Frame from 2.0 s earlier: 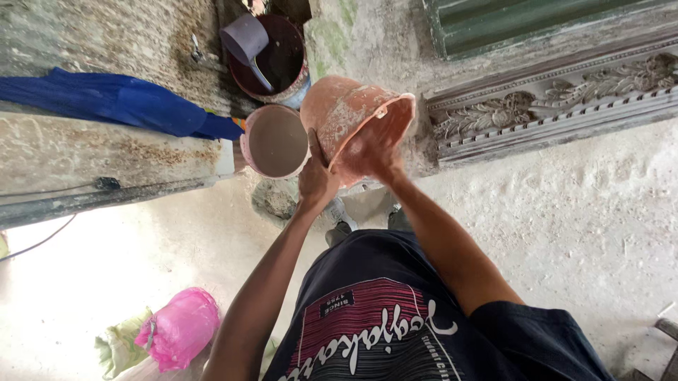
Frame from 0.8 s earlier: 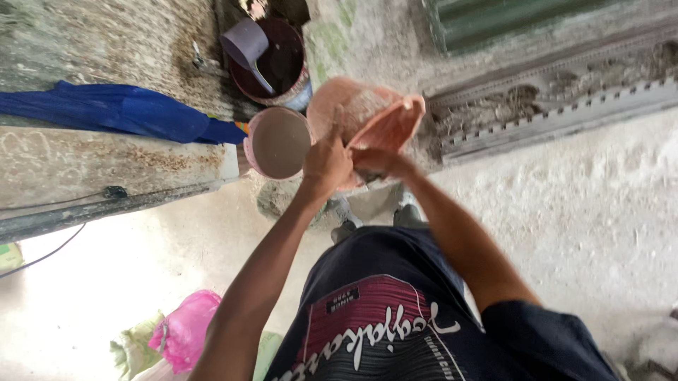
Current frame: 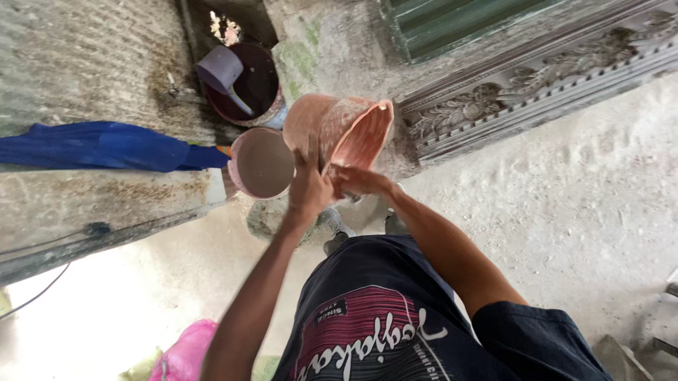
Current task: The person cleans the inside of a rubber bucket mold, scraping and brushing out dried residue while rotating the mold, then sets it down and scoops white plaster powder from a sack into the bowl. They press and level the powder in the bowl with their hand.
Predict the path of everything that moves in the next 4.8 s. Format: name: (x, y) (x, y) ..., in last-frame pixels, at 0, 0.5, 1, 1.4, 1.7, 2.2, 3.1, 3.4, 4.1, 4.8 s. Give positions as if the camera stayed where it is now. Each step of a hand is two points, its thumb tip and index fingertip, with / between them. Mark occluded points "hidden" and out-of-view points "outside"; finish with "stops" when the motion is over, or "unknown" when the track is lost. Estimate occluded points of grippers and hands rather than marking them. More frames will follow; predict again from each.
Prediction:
orange rubber bucket: (338, 138) (345, 130) (359, 111) (352, 129) (352, 127) (353, 131) (344, 132) (340, 137) (338, 140) (333, 145)
metal scraper with handle: hidden hidden hidden hidden hidden hidden (377, 134) (358, 163) (350, 170) (327, 175)
left hand: (326, 176)/(309, 139) (330, 150)/(331, 102) (336, 152)/(323, 128) (329, 159)/(327, 140) (327, 147)/(329, 123) (329, 153)/(334, 115) (325, 170)/(320, 126) (320, 176)/(308, 135) (318, 184)/(293, 152) (316, 196)/(283, 175)
right hand: (341, 172)/(336, 153) (333, 179)/(327, 167) (339, 150)/(339, 137) (350, 151)/(349, 133) (356, 140)/(357, 117) (359, 147)/(363, 126) (361, 161)/(365, 150) (346, 177)/(345, 169) (354, 183)/(355, 168) (335, 175)/(327, 164)

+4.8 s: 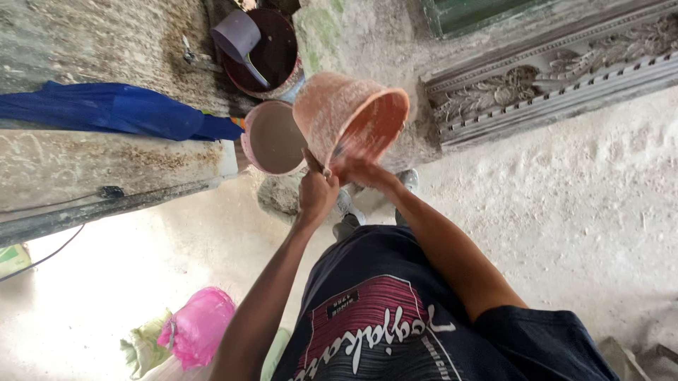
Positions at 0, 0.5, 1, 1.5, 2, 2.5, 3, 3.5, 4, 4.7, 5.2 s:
orange rubber bucket: (351, 124) (351, 125) (352, 120) (350, 125) (347, 127) (344, 129) (339, 130) (314, 122) (291, 134) (279, 149) (286, 147)
metal scraper with handle: (341, 155) (351, 168) (397, 127) (396, 121) (378, 156) (356, 186) (362, 181) (378, 133) (360, 121) (322, 151) (340, 108)
left hand: (330, 176)/(297, 151) (331, 175)/(309, 163) (334, 174)/(310, 153) (335, 171)/(306, 155) (337, 176)/(309, 161) (337, 180)/(313, 167) (332, 175)/(309, 165) (306, 171)/(313, 168) (306, 183)/(317, 175) (300, 182)/(311, 177) (304, 186)/(315, 182)
right hand: (350, 155)/(342, 143) (365, 172)/(360, 167) (399, 154)/(406, 142) (397, 159)/(398, 145) (377, 175)/(381, 164) (375, 197)/(372, 173) (376, 193)/(372, 172) (379, 176)/(375, 149) (366, 150)/(372, 126) (339, 162)/(339, 151) (356, 130)/(360, 107)

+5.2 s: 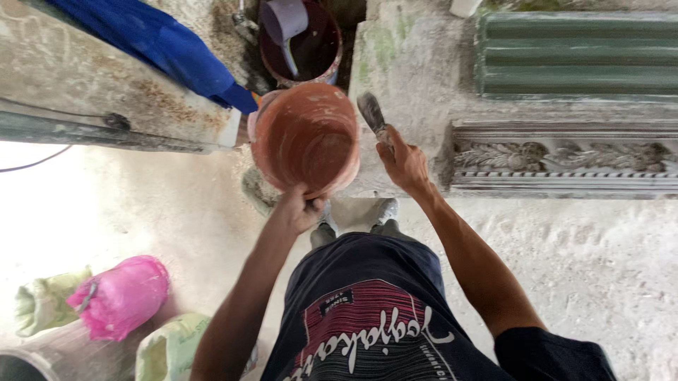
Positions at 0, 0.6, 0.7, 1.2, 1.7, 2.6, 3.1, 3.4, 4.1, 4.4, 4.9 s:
orange rubber bucket: (306, 140) (351, 134) (358, 128) (355, 132) (360, 127) (357, 128) (356, 132) (354, 134) (358, 131) (353, 135) (361, 129)
metal scraper with handle: (376, 122) (383, 150) (356, 175) (363, 167) (385, 146) (349, 170) (378, 150) (375, 157) (378, 123) (366, 132) (366, 132)
left hand: (311, 182)/(322, 182) (338, 173)/(309, 138) (337, 174)/(313, 137) (336, 165)/(315, 126) (343, 169)/(313, 130) (336, 171)/(305, 137) (336, 168)/(304, 133) (336, 170)/(303, 137) (342, 173)/(327, 128) (330, 163)/(323, 118) (338, 163)/(329, 120)
right hand: (384, 147)/(394, 127) (381, 171)/(384, 152) (369, 176)/(368, 160) (362, 181)/(363, 168) (382, 170)/(381, 160) (367, 185)/(358, 163) (374, 170)/(375, 153) (374, 178)/(370, 161) (379, 151)/(381, 134) (359, 161)/(358, 155) (351, 158)/(350, 138)

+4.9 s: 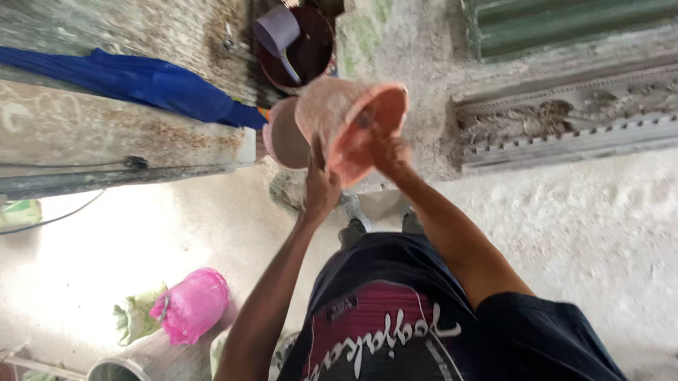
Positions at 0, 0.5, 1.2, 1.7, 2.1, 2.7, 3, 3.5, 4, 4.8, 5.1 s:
orange rubber bucket: (351, 126) (351, 138) (342, 138) (341, 150) (378, 146) (379, 148) (379, 147) (387, 148) (388, 140) stops
metal scraper with handle: (369, 125) (369, 128) (338, 156) (339, 162) (369, 178) (390, 150) (379, 137) (376, 151) (374, 164) (405, 129) (408, 143)
left hand: (336, 163)/(315, 124) (332, 161)/(321, 118) (317, 172)/(299, 131) (315, 178)/(302, 139) (360, 179)/(343, 146) (354, 178)/(345, 142) (345, 156)/(340, 121) (366, 151)/(366, 122) (364, 131)/(363, 106) (371, 129)/(370, 114) (363, 126)/(363, 111)
right hand: (358, 153)/(354, 134) (355, 142)/(354, 125) (340, 157)/(337, 149) (350, 168)/(346, 157) (370, 178)/(367, 172) (380, 168)/(381, 159) (382, 158)/(378, 151) (380, 170)/(374, 151) (384, 171)/(377, 158) (395, 154)/(395, 145) (395, 176)/(394, 168)

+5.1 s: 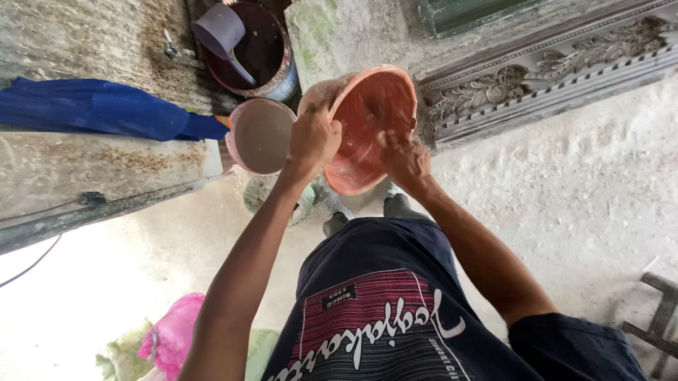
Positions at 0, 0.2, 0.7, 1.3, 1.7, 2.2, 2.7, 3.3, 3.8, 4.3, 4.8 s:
orange rubber bucket: (360, 127) (359, 130) (363, 137) (370, 125) (367, 128) (363, 129) (359, 120) (295, 142) (207, 190) (143, 246) (166, 208)
metal scraper with handle: (378, 129) (349, 174) (366, 194) (395, 136) (387, 138) (395, 141) (398, 161) (369, 122) (316, 89) (231, 195) (281, 150)
left hand: (334, 118)/(330, 103) (335, 124)/(333, 98) (355, 152)/(345, 122) (350, 147)/(351, 118) (344, 154)/(342, 124) (351, 170)/(308, 141) (343, 168)/(311, 150) (275, 183)/(283, 181) (237, 233)/(211, 228) (193, 277)/(164, 281) (205, 243)/(173, 238)
right hand: (371, 164)/(368, 156) (362, 177)/(361, 172) (378, 201)/(378, 198) (389, 171)/(393, 163) (381, 172)/(385, 171) (396, 159)/(398, 153) (402, 178)/(401, 166) (378, 155)/(379, 154) (329, 119)/(339, 120) (249, 194)/(258, 195) (281, 183)/(285, 179)

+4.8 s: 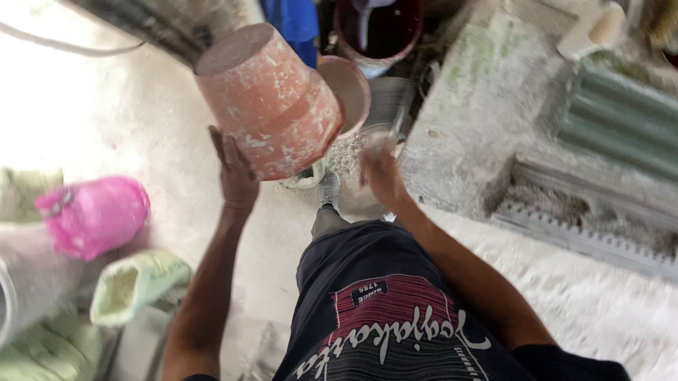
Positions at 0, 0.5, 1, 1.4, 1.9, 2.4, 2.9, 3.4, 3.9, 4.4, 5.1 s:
orange rubber bucket: (270, 104) (465, 104) (495, 113) (495, 113) (495, 113) (495, 113) (495, 113) (495, 113) (495, 113) (495, 113) (486, 94)
metal scraper with handle: (381, 129) (451, 189) (462, 184) hidden hidden hidden hidden hidden hidden (471, 172) (470, 168)
pale green sack of debris: (304, 177) (304, 177) (304, 177) (304, 177) (304, 177) (299, 149) (290, 167) (288, 166) (293, 160) stops
left hand: (241, 154)/(225, 128) (397, 123)/(392, 97) (357, 147)/(345, 140) (246, 171)/(236, 166) (260, 129)/(258, 137) (263, 142)/(258, 137) (259, 178)/(253, 174) (257, 171)/(249, 174) (260, 183)/(255, 192) (364, 178)/(362, 182) (415, 97)/(414, 104)
right hand: (360, 155)/(361, 154) (441, 189)/(448, 189) (448, 186)/(468, 186) (337, 217)/(339, 219) (314, 167)/(317, 166) (325, 180)/(333, 179) (305, 198)/(318, 196) (311, 193)/(314, 190) (287, 197)/(305, 194) (383, 242)/(393, 237) (448, 175)/(461, 170)

